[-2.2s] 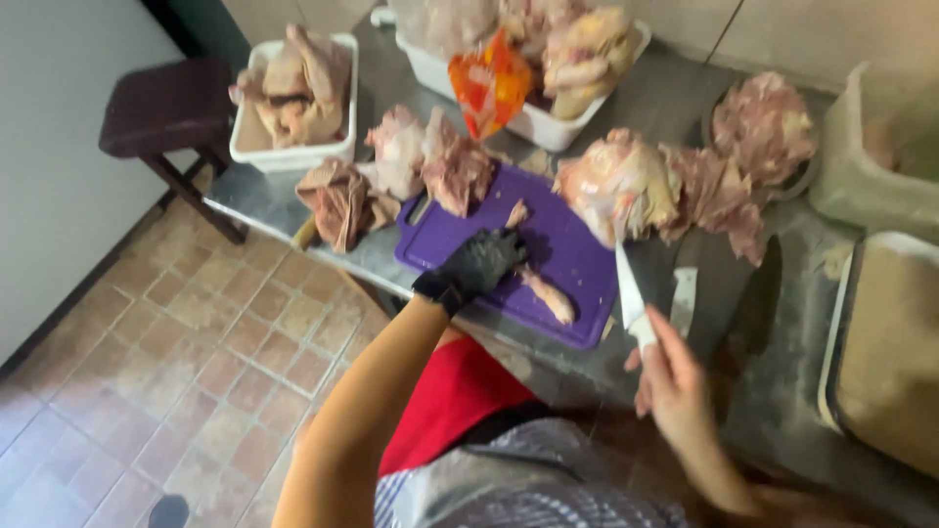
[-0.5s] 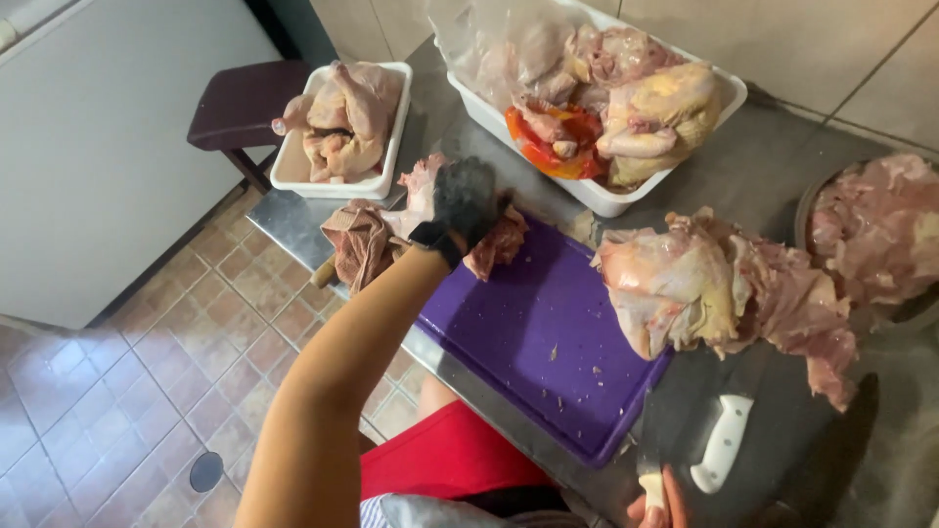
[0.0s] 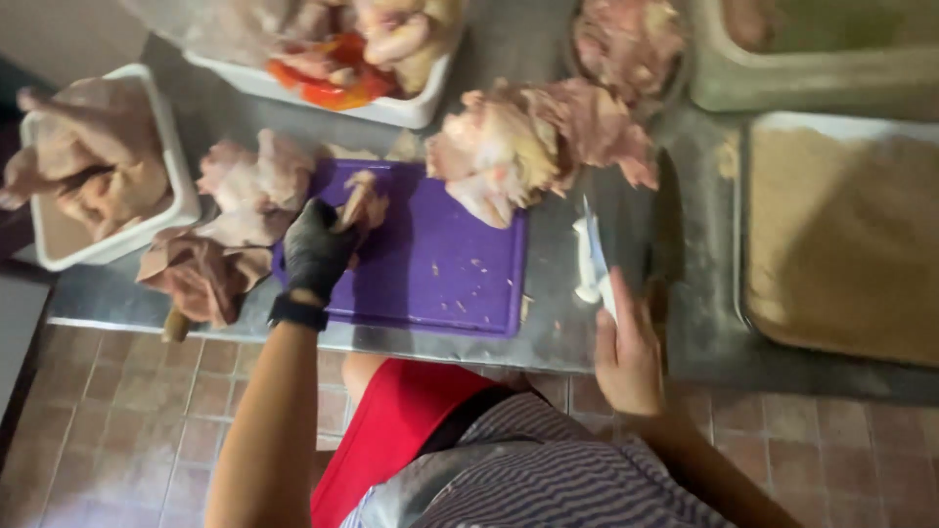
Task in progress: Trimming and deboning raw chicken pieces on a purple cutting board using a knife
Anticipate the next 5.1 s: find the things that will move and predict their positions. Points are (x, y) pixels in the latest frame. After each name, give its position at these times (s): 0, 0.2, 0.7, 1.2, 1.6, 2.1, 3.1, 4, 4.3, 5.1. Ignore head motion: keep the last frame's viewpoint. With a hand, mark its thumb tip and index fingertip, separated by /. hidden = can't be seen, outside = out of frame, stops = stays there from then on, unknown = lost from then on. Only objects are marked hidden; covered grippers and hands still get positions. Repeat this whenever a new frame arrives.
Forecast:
small knife with cream handle: (599, 264) (637, 271) (599, 274) stops
large knife with wooden handle: (668, 235) (668, 235) (674, 229) (698, 224) (648, 215) (581, 234) (514, 252) (448, 249) (454, 241) (445, 256)
boneless chicken thigh: (361, 205) (377, 226) (385, 238) (406, 249) (423, 241) (433, 246) (397, 250) (391, 236) (396, 228) (396, 272)
left hand: (361, 217)/(345, 227) (364, 228)/(338, 219) (397, 237)/(370, 225) (458, 281)/(427, 241) (434, 237)/(420, 219) (398, 227)/(396, 224) (429, 300)/(430, 285) (431, 314)/(426, 293) (444, 277)/(430, 247) (460, 336)/(438, 317)
right hand: (607, 318)/(610, 277) (629, 322)/(642, 268) (641, 322)/(677, 280) (667, 322)/(661, 317) (633, 340)/(627, 320) (587, 350)/(575, 331) (551, 332)/(540, 294) (500, 293)/(463, 270) (500, 294)/(469, 269) (505, 297)/(461, 282)

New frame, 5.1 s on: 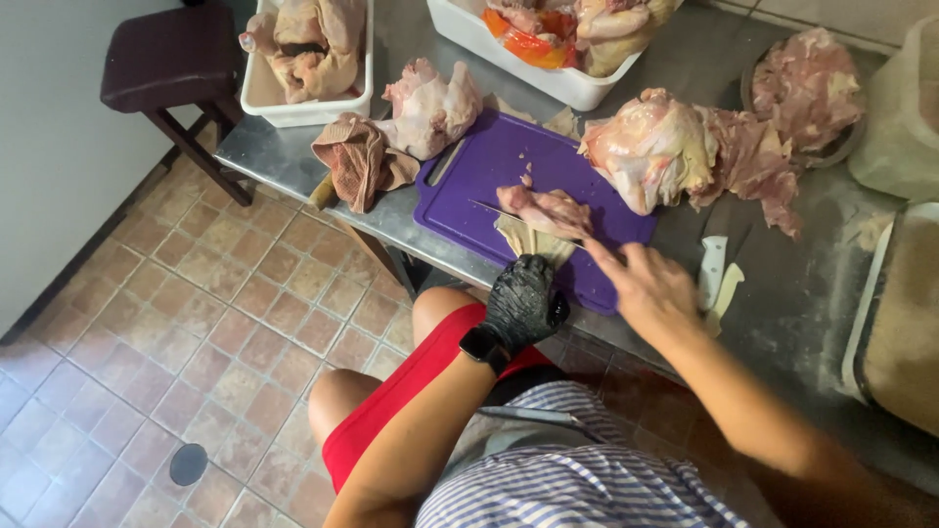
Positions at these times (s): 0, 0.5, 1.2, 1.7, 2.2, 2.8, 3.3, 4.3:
large knife with wooden handle: (555, 235) (573, 187) (599, 250) (569, 197) (593, 235) (592, 239) (581, 255) (641, 289)
boneless chicken thigh: (544, 214) (560, 192) (564, 208) (569, 182) (574, 190) stops
strip of chicken skin: (531, 242) (541, 236) (535, 235) (535, 228) (530, 237) (525, 235) (532, 236) (469, 188)
left hand: (566, 297)/(550, 275) (565, 287)/(548, 272) (575, 290)/(563, 258) (556, 291)/(542, 258) (537, 285)/(528, 261) (519, 269)/(517, 253) (523, 255)/(518, 237) (536, 198)/(533, 182)
right hand: (622, 278)/(591, 248) (612, 230)/(605, 202) (668, 302)/(631, 274) (611, 235)/(592, 201) (644, 286)/(616, 248) (640, 297)/(618, 250) (630, 308)/(606, 267) (687, 361)/(678, 316)

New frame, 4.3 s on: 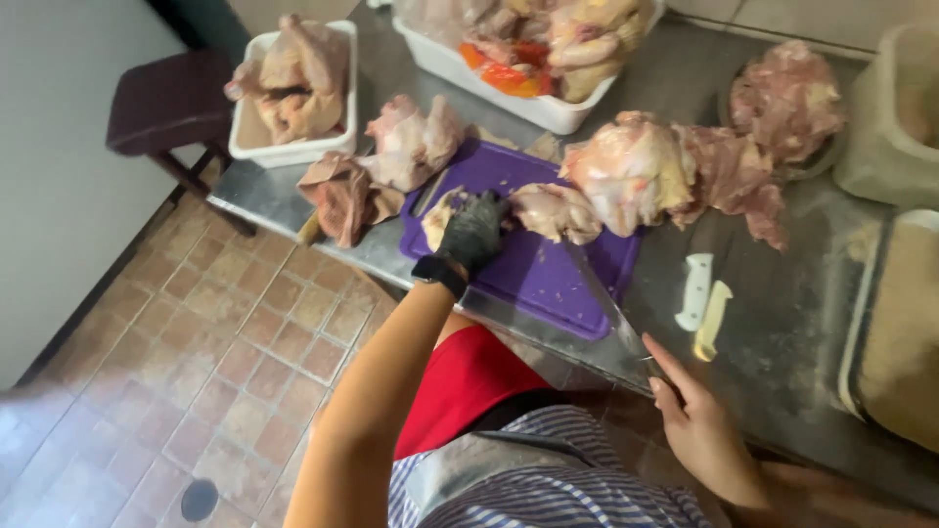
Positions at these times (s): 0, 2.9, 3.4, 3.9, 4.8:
large knife with wooden handle: (610, 311) hidden hidden (747, 293) (747, 282)
boneless chicken thigh: (555, 211) (555, 211) (555, 211) (555, 211) (527, 245)
strip of chicken skin: (443, 219) (489, 47) (510, 46) (502, 60) (502, 60)
left hand: (509, 224)/(505, 208) (516, 58)/(509, 16) (553, 66)/(525, 59) (505, 67)/(496, 63) (533, 223)/(513, 235)

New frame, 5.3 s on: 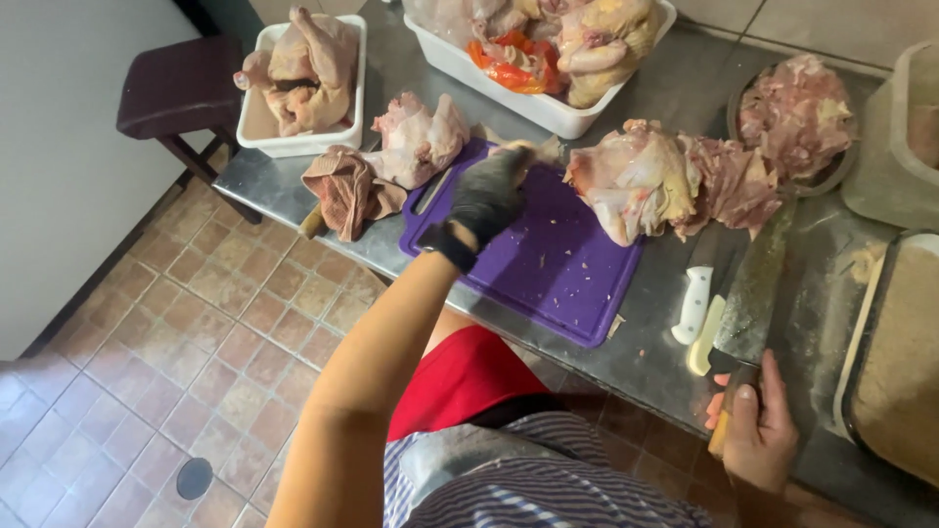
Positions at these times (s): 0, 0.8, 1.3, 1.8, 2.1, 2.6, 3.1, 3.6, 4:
large knife with wooden handle: (748, 308) (565, 249) (526, 208) (572, 262) (621, 319) (616, 277) (580, 259) (589, 279) (581, 275)
boneless chicken thigh: (516, 155) (529, 224) (527, 229) (520, 237) (485, 232) (538, 217) (553, 229) (556, 221) (558, 221)
left hand: (520, 173)/(526, 161) (517, 217)/(502, 198) (510, 215)/(499, 197) (498, 219)/(484, 200) (460, 201)/(447, 201) (514, 207)/(494, 210) (568, 290)/(538, 227) (578, 296)/(542, 225) (578, 301)/(542, 226)
right hand: (749, 390)/(771, 354) (602, 309)/(588, 262) (572, 255)/(541, 220) (621, 314)/(595, 267) (675, 379)/(658, 323) (652, 349)/(647, 302) (621, 306)/(607, 273) (638, 311)/(615, 288) (625, 306)/(605, 285)

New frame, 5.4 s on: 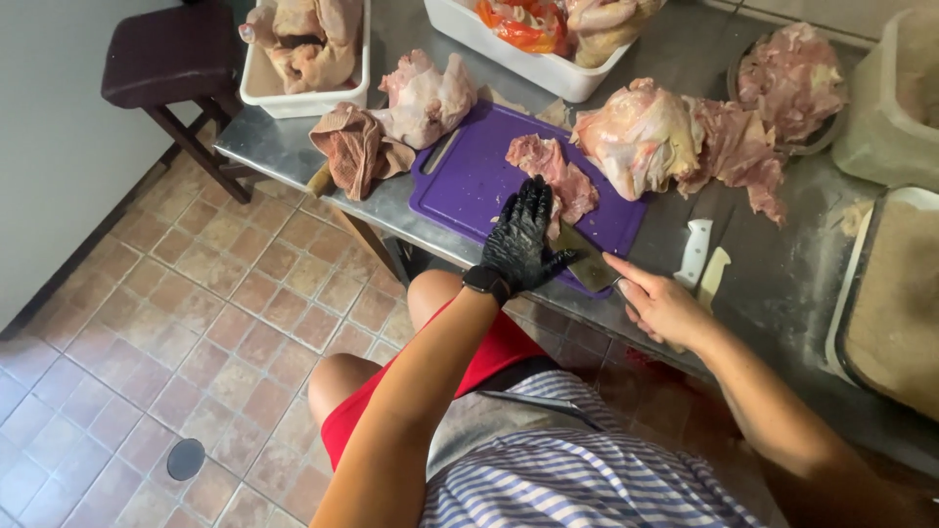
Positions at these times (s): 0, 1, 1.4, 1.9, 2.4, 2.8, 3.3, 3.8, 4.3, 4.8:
large knife with wooden handle: (590, 264) (568, 292) (585, 262) (573, 254) (556, 250) (543, 227) (556, 224) (564, 243) (546, 209) (538, 195)
boneless chicken thigh: (565, 194) (559, 206) (549, 209) (542, 208) (547, 203) (550, 202) (548, 199) (550, 198) (545, 201) (537, 207)
left hand: (578, 260)/(547, 189) (539, 230)/(536, 225) (520, 252)/(522, 224) (516, 254)/(521, 231) (526, 259)/(526, 233) (526, 256)/(523, 232) (551, 257)/(547, 229) (548, 258)/(542, 236) (548, 260)/(540, 242) (547, 262)/(537, 248)
right hand: (628, 285)/(605, 264) (587, 343)/(583, 294) (617, 331)/(617, 288) (598, 330)/(602, 281) (591, 313)/(583, 268) (570, 282)/(563, 239) (587, 279)/(580, 236) (599, 300)/(589, 258) (584, 266)/(571, 227) (580, 246)/(565, 208)

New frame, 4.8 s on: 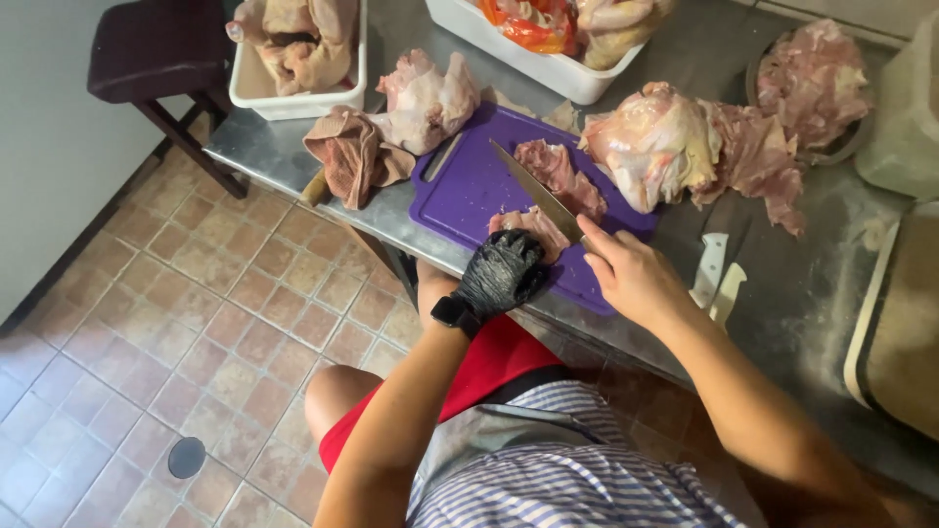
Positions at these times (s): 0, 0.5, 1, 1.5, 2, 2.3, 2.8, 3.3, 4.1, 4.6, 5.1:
large knife with wooden handle: (550, 208) (590, 230) (586, 266) (551, 216) (581, 223) (567, 218) (640, 242) (716, 257) (808, 279) (809, 271) (827, 280)
boneless chicken thigh: (547, 217) (544, 225) (521, 230) (510, 227) (522, 227) (521, 227) (534, 234) (532, 229) (514, 153) (570, 174) (795, 157)
left hand: (557, 275)/(547, 260) (550, 271)/(539, 261) (520, 265)/(514, 248) (563, 264)/(555, 247) (554, 266)/(546, 249) (550, 266)/(544, 251) (504, 226)/(499, 210) (501, 214)/(496, 204) (518, 99)/(492, 98) (605, 133)/(578, 126) (838, 101)/(830, 89)
right hand: (594, 263)/(579, 223) (633, 291)/(618, 251) (631, 316)/(613, 276) (597, 271)/(577, 231) (634, 285)/(615, 244) (617, 272)/(595, 232) (680, 314)/(679, 270) (739, 343)/(756, 292) (808, 348)/(831, 315) (794, 352)/(823, 315) (808, 359)/(838, 326)

